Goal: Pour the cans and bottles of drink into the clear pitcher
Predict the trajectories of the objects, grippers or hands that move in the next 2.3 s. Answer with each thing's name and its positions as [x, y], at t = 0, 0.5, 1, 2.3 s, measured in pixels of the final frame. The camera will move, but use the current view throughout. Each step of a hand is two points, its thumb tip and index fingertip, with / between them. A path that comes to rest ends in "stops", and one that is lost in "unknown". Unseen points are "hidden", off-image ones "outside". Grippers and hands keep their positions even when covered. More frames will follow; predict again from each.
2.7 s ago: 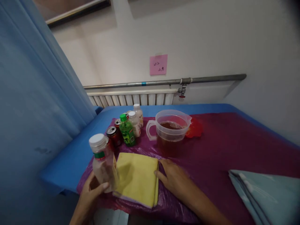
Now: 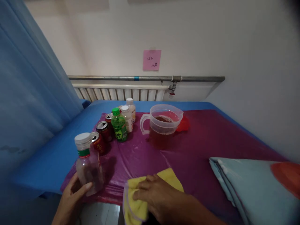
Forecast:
clear bottle with white cap and green neck band: [89, 166] [88, 165] hidden [112, 137]
yellow cloth: [151, 194] [197, 168] [172, 201] [157, 183]
right hand: [148, 205]/[134, 203] [193, 158]/[179, 153] [178, 199]/[155, 193] [155, 186]/[149, 172]

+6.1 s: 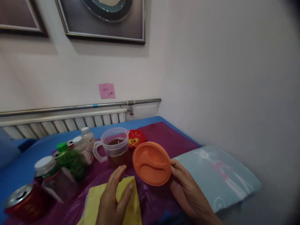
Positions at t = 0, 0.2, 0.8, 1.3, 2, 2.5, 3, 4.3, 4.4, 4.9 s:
orange pitcher lid: [151, 164] [140, 169] [129, 165] [117, 135] [118, 133] [117, 135] [118, 136] [111, 139] [110, 139] [103, 133]
clear plastic pitcher: [117, 149] [117, 149] [117, 149] [117, 149] [117, 149] [117, 149] [117, 149] [117, 151] [117, 151] [112, 144]
left hand: [128, 183]/[125, 167] [123, 183]/[121, 169] [125, 165]/[126, 158] [117, 134]/[116, 131] [120, 130]/[118, 132] [119, 132]/[117, 133] [119, 133]/[117, 132] [95, 152]/[99, 148] [99, 151]/[97, 146] [97, 139]/[97, 135]
right hand: [169, 165]/[162, 164] [157, 166]/[153, 166] [155, 156]/[148, 155] [150, 125]/[148, 126] [151, 132]/[149, 132] [150, 132]/[149, 132] [148, 136]/[146, 134] [131, 143]/[123, 135] [132, 148]/[122, 135] [124, 149]/[121, 134]

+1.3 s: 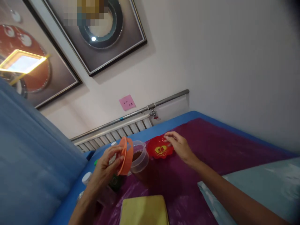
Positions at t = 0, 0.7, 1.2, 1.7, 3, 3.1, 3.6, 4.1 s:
orange pitcher lid: [125, 156] [133, 150] [133, 152] [134, 153] [131, 155] [130, 155] [121, 151] [125, 145]
clear plastic pitcher: [142, 164] [142, 164] [142, 164] [142, 164] [140, 167] [139, 166] [132, 161] [135, 155]
left hand: [123, 156]/[125, 152] [133, 147]/[134, 149] [134, 149]/[134, 149] [135, 150]/[134, 148] [119, 169]/[124, 164] [123, 167]/[122, 162] [119, 156]/[120, 151] unknown
right hand: [167, 137]/[165, 136] [173, 142]/[171, 142] [173, 143]/[170, 142] [171, 147]/[167, 146] [151, 158]/[143, 149] [151, 165]/[142, 149] [140, 168]/[138, 150] [135, 166]/[141, 150]

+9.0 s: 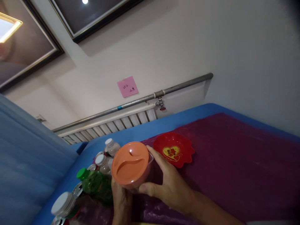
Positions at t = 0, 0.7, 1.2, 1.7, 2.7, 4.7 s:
orange pitcher lid: [131, 163] [130, 163] [134, 155] [130, 161] stops
clear plastic pitcher: [137, 179] [138, 178] [140, 173] [138, 179] stops
red scalloped plate: [173, 150] [173, 150] [173, 150] [173, 150] [171, 150] [185, 183]
right hand: [139, 188]/[144, 145] [148, 200]/[143, 161] [148, 187]/[144, 154] [146, 192]/[143, 156] [186, 160]/[184, 163] [209, 212]/[195, 196]

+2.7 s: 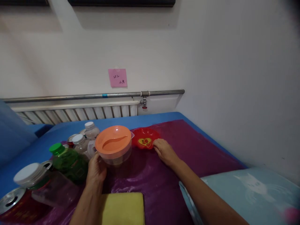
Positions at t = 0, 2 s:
red scalloped plate: [146, 139] [151, 160]
right hand: [155, 146]/[153, 148] [162, 176]/[156, 168]

